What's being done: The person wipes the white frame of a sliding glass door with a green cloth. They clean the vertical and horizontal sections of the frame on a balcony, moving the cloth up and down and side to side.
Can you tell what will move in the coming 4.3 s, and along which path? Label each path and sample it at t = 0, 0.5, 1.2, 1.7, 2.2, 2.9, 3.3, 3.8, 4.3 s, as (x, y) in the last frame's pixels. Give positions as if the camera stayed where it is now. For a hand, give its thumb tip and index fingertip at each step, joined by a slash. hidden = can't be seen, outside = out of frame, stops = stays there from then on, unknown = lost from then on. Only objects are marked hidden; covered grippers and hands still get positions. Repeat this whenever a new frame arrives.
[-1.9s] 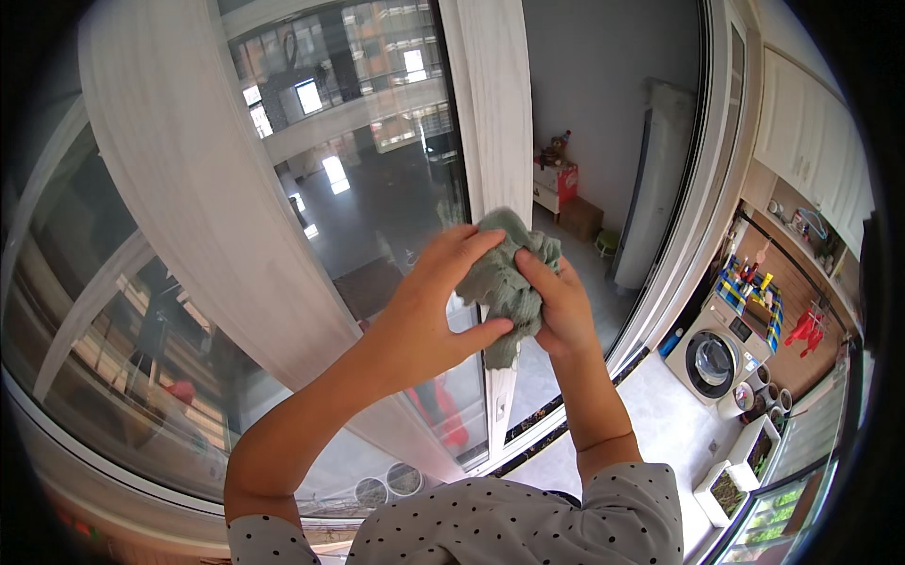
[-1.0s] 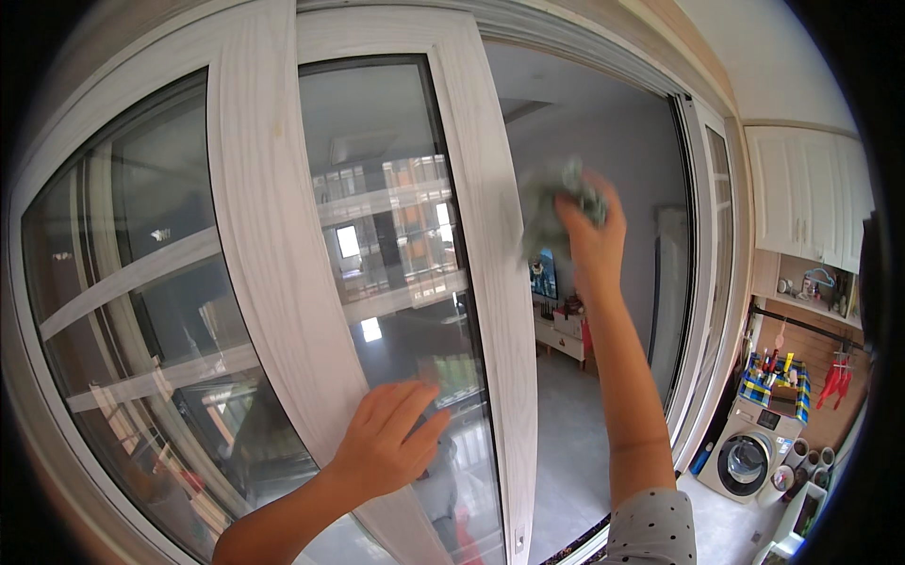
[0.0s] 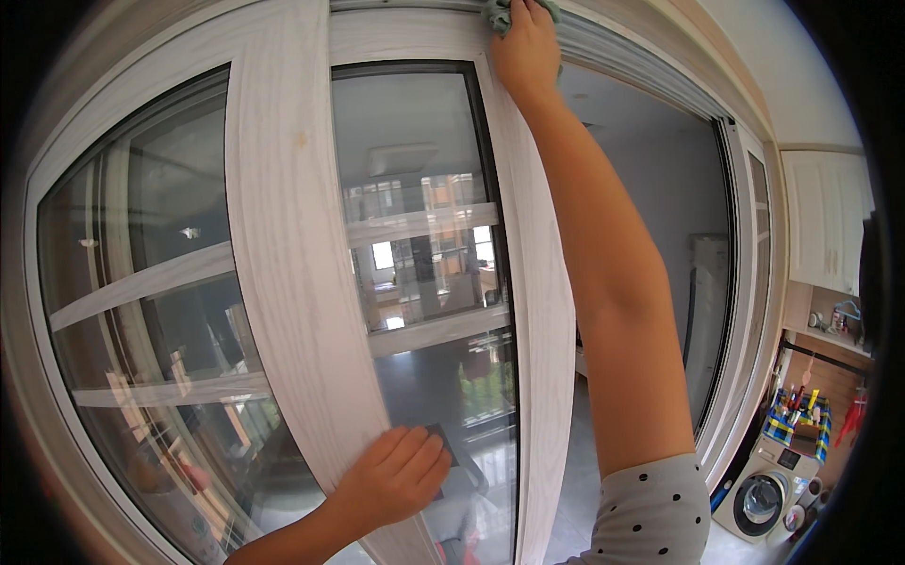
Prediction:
green cloth: (506, 17) (493, 20) (486, 15) (501, 39) (432, 38) (430, 41) (535, 28) (527, 39) (595, 43)
left hand: (431, 466)/(436, 458) (435, 471)/(438, 459) (433, 472)/(438, 459) (431, 469)/(437, 458) (433, 465)/(432, 451) (434, 465)/(419, 462) (432, 469)/(417, 471) (441, 466)/(425, 473) (445, 465)/(426, 460)
right hand: (511, 27)/(515, 0) (496, 28)/outside (493, 20)/outside (443, 20)/outside (346, 12)/outside (362, 8)/outside (508, 18)/outside (542, 26)/outside (603, 56)/(607, 32)

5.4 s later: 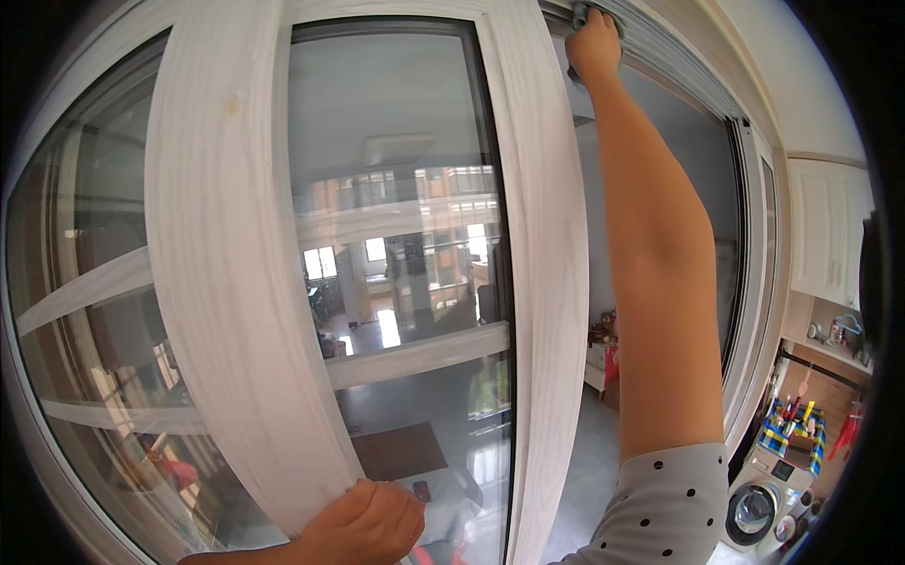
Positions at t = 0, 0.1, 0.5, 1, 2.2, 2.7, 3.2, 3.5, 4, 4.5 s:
green cloth: (585, 23) (560, 20) (624, 103) (648, 428) outside outside outside outside (523, 452) (522, 560)
left hand: (407, 511)/(397, 508) (412, 509)/(399, 506) (415, 505)/(399, 505) (471, 530)/(471, 518) outside (492, 554)/(491, 545) outside outside outside outside
right hand: (583, 31)/(584, 8) (568, 28)/(565, 4) (632, 86)/(643, 64) (669, 382)/(653, 375) (537, 556)/(527, 546) outside outside outside (493, 478)/(516, 454) (517, 554)/(522, 554)

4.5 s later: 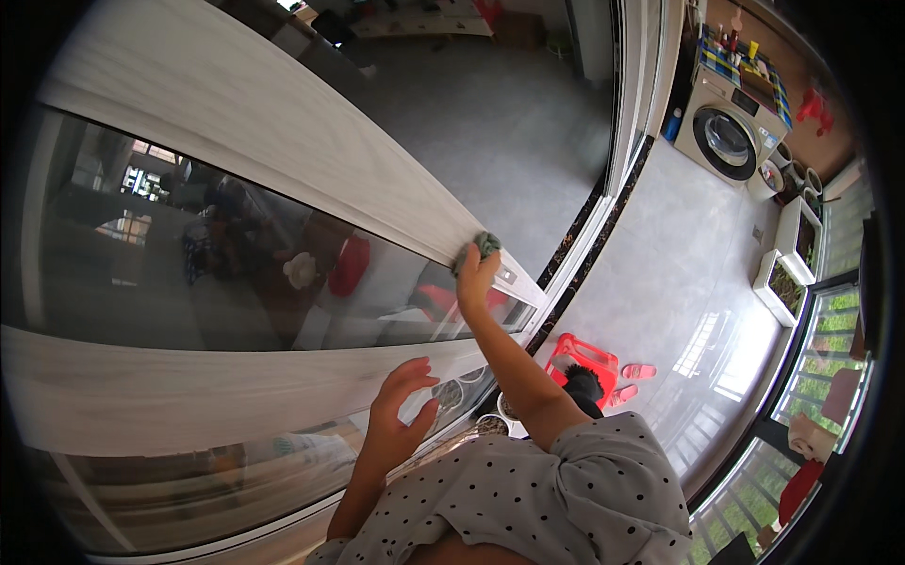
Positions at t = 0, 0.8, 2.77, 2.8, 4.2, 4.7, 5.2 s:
green cloth: (478, 250) (485, 268) (522, 283) (524, 283) (478, 253) (164, 347) hidden
white-framed sliding glass door: (233, 261) (233, 261) (233, 261) (233, 261) (269, 243) (18, 296) (18, 296)
left hand: (433, 404)/(433, 382) (427, 387)/(430, 369) (439, 359)/(447, 354) (438, 357)/(446, 353) (385, 440)/(386, 432) (373, 468)/(372, 461) (367, 461)/(367, 454)
right hand: (466, 247)/(474, 242) (472, 267)/(480, 263) (518, 277)/(520, 279) (520, 277)/(522, 279) (473, 254)/(462, 214) (186, 374)/(137, 345) unknown

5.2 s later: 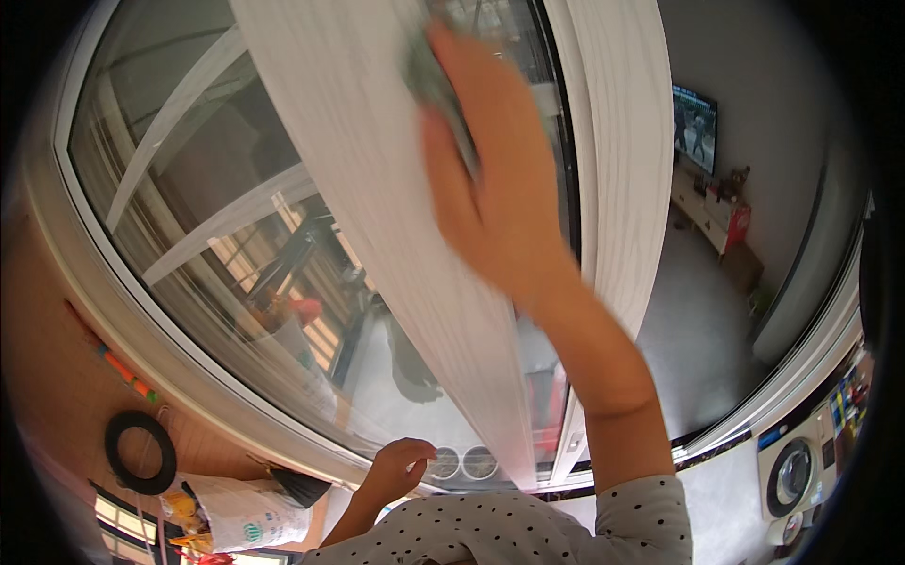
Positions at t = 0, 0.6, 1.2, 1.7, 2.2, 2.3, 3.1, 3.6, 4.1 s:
green cloth: (436, 73) (509, 315) (401, 123) outside hidden hidden hidden hidden (103, 38)
left hand: (424, 459)/(432, 456) (463, 459)/(473, 457) (425, 462)/(433, 461) (423, 458)/(429, 456) (413, 458)/(419, 456) (411, 459)/(417, 458) (411, 469)/(416, 467) (289, 416)/(290, 415) (208, 368)/(205, 368)
right hand: (434, 122)/(443, 49) (505, 368)/(475, 353) (419, 152)/(381, 133) outside unknown

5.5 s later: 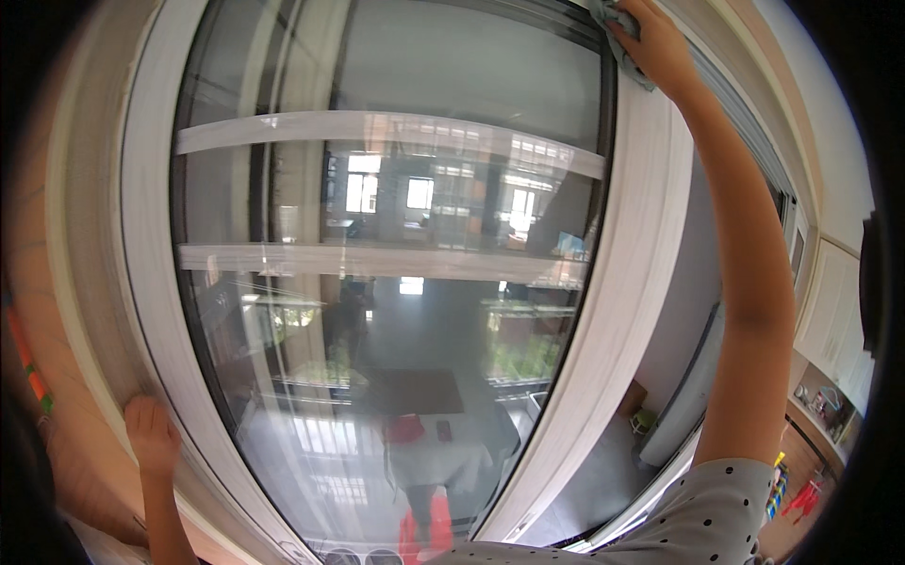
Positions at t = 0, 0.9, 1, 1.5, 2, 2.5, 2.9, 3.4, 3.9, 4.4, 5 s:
green cloth: (619, 34) (517, 470) (536, 474) (341, 356) (149, 160) (139, 278) (214, 379) (277, 507) (180, 395) (276, 465) (312, 516)
left hand: (161, 418)/(160, 413) (161, 422)/(162, 416) (174, 428)/(174, 423) (178, 425)/(178, 424) (180, 424)/(177, 420) (171, 414)/(167, 404) (165, 409)/(163, 397) (173, 403)/(169, 395) (178, 457)/(178, 452) outside outside
right hand: (614, 27)/(614, 11) (517, 470)/(524, 457) (518, 455)/(520, 434) outside (172, 184)/(154, 166) (170, 309)/(149, 303) (210, 433)/(197, 425) (281, 532)/(273, 521) (190, 411)/(185, 407) (277, 499)/(278, 495) (311, 538)/(300, 531)

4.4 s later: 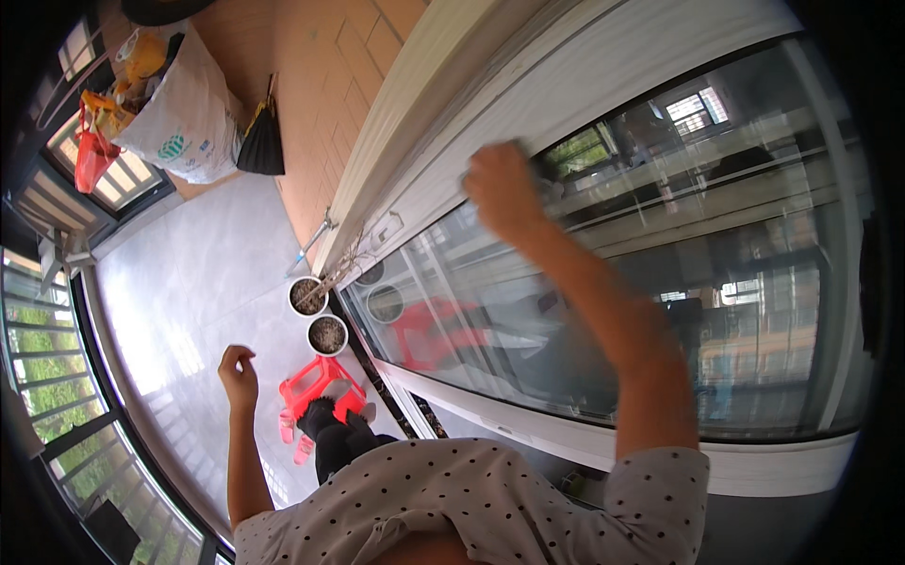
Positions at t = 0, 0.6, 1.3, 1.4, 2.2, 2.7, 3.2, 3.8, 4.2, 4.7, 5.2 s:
green cloth: (526, 169) (450, 227) (414, 222) (412, 216) (550, 419) (784, 427) (561, 432) (632, 458) (696, 444) (552, 426) (612, 415)
left hand: (242, 356)/(248, 355) (254, 416)/(259, 413) (275, 452)/(275, 448) (272, 452)/(271, 447) (329, 328)/(333, 327) (420, 333)/(428, 332) (497, 364)/(505, 372) (559, 420)/(559, 434) (553, 441)/(551, 454) (547, 447)/(546, 459) (603, 449)/(600, 458)
right hand: (481, 188)/(485, 187) (421, 236)/(421, 222) (407, 236)/(407, 226) (405, 233)/(405, 223) (545, 430)/(551, 399) (760, 441)/(781, 440) (549, 442)/(567, 436) (624, 453)/(635, 463) (678, 442)/(693, 456) (542, 424)/(558, 428) (598, 420)/(607, 420)

